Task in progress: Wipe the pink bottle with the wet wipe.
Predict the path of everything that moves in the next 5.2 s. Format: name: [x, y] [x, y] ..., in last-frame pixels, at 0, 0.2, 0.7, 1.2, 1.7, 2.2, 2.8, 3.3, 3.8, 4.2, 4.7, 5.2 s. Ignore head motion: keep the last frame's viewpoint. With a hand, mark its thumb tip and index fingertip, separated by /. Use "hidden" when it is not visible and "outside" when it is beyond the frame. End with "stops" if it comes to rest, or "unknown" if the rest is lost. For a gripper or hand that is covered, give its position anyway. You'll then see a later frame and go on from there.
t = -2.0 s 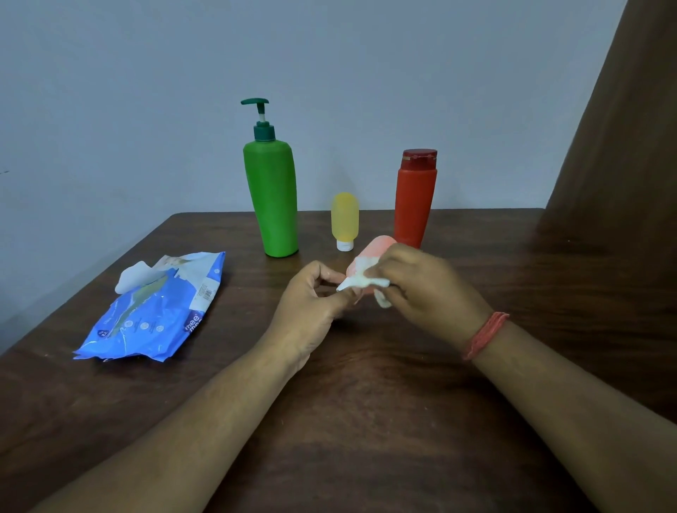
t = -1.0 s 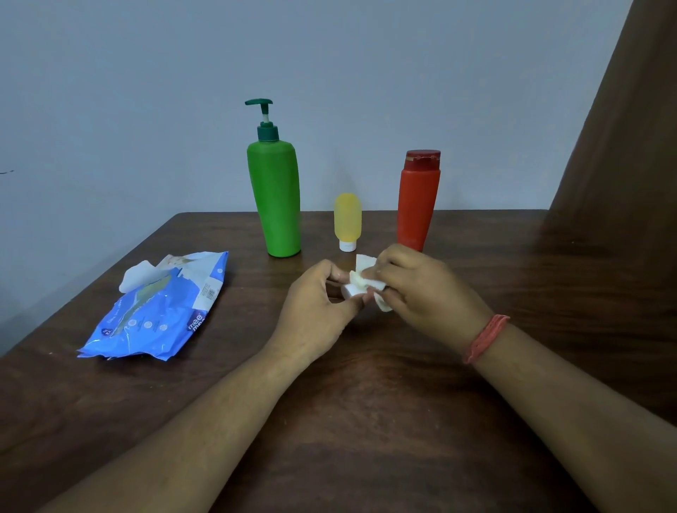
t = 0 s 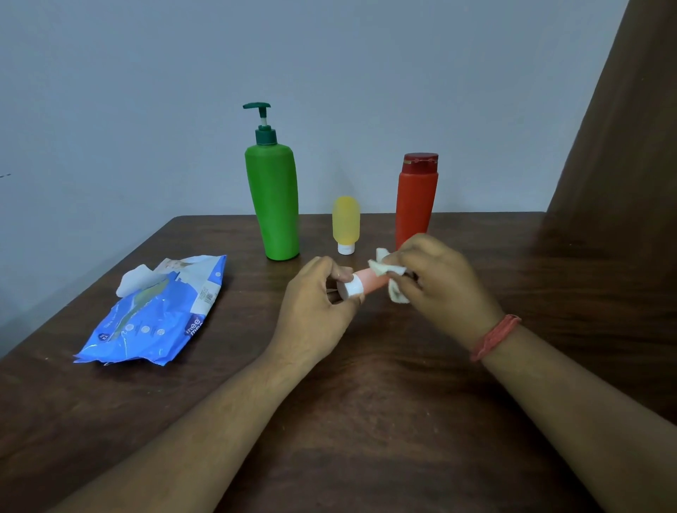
small pink bottle with white cap: [370, 279] [370, 279] [370, 278] [373, 277] [369, 287] [369, 281] [369, 281] [374, 274] [374, 264] [372, 263] [377, 277] [370, 252]
white wet wipe: [389, 272] [391, 272] [389, 270] [394, 267] [371, 278] [383, 273] [381, 272] [398, 264] [411, 256] [396, 257] [389, 263] [374, 277]
left hand: [360, 295]/[349, 284] [358, 294]/[348, 283] [360, 294]/[348, 281] [363, 294]/[350, 285] [368, 290]/[350, 285] [365, 291]/[350, 283] [367, 292]/[352, 284] [363, 292]/[351, 282] [357, 286]/[341, 275] [363, 283]/[346, 278] [366, 293]/[352, 284] [350, 280]/[339, 283]
right hand: [396, 277]/[384, 262] [400, 276]/[386, 261] [395, 274]/[385, 260] [397, 271]/[388, 256] [384, 284]/[370, 269] [391, 279]/[377, 264] [392, 278]/[379, 263] [405, 266]/[395, 253] [411, 245]/[407, 237] [409, 264]/[395, 248] [407, 270]/[388, 253] [391, 286]/[376, 275]

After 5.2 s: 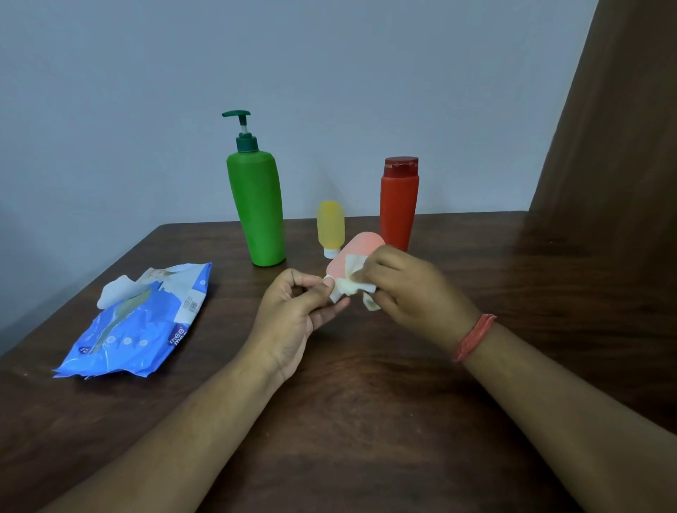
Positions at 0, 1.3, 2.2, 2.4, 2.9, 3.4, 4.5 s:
small pink bottle with white cap: [352, 256] [359, 274] [344, 270] [337, 268] [343, 253] [329, 248] [317, 247]
white wet wipe: [357, 281] [389, 249] [377, 256] [368, 259] [363, 263] [348, 272] [340, 279]
left hand: [333, 284]/[322, 288] [326, 281]/[342, 287] [314, 279]/[331, 285] [308, 278]/[328, 284] [327, 267]/[369, 286] [340, 274]/[356, 281] [319, 268]/[343, 273]
right hand: [374, 289]/[358, 279] [402, 244]/[385, 232] [392, 254]/[377, 245] [383, 260]/[371, 251] [375, 267]/[365, 259] [362, 278]/[348, 267] [356, 284]/[341, 274]

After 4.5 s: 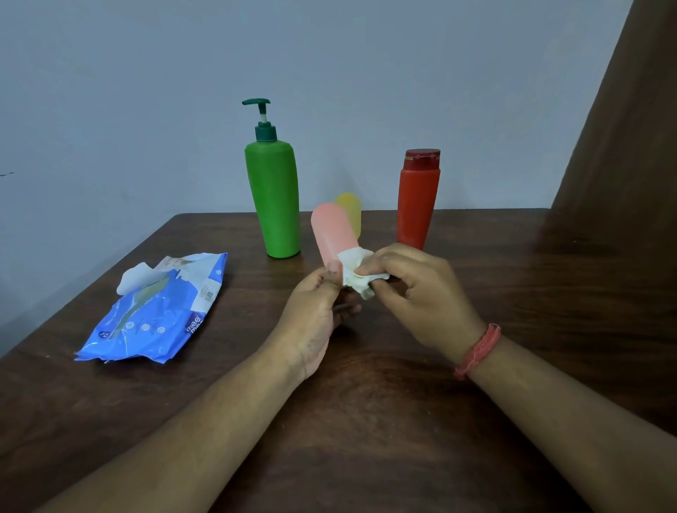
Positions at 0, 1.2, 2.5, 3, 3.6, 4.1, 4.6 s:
small pink bottle with white cap: [335, 239] [322, 259] [329, 245] [321, 243] [360, 256] [441, 230] [462, 235]
white wet wipe: [359, 272] [361, 266] [371, 286] [383, 268] [446, 242] [532, 232] [537, 232]
left hand: [337, 261]/[361, 266] [345, 255]/[372, 262] [367, 261]/[368, 253] [359, 266]/[350, 249] [372, 287]/[334, 280] [466, 256]/[426, 246] [485, 264]/[444, 245]
right hand: [374, 278]/[360, 268] [378, 274]/[367, 268] [373, 272]/[357, 259] [390, 263]/[377, 250] [449, 241]/[448, 231] [534, 235]/[546, 221] [538, 236]/[555, 224]

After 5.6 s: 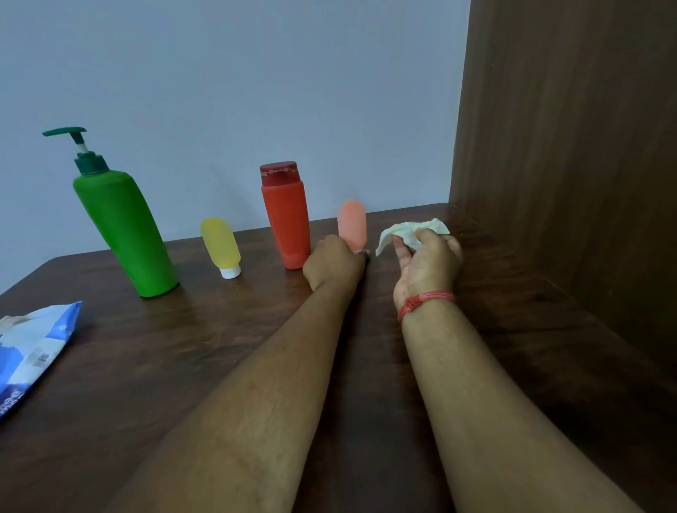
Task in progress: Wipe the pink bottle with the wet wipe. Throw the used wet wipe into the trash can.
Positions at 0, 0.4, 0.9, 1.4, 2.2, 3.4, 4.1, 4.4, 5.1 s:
white wet wipe: [409, 232] [408, 231] [363, 251] [187, 372] [158, 332] outside outside outside outside
left hand: [367, 250]/[340, 251] [369, 250]/[337, 249] [327, 273]/[321, 271] [157, 364]/[170, 359] [141, 311]/[135, 303] outside outside outside outside
right hand: [414, 238]/[424, 225] [412, 238]/[423, 224] [368, 253]/[368, 239] [194, 365]/[180, 357] [154, 304]/[154, 320] outside outside outside outside

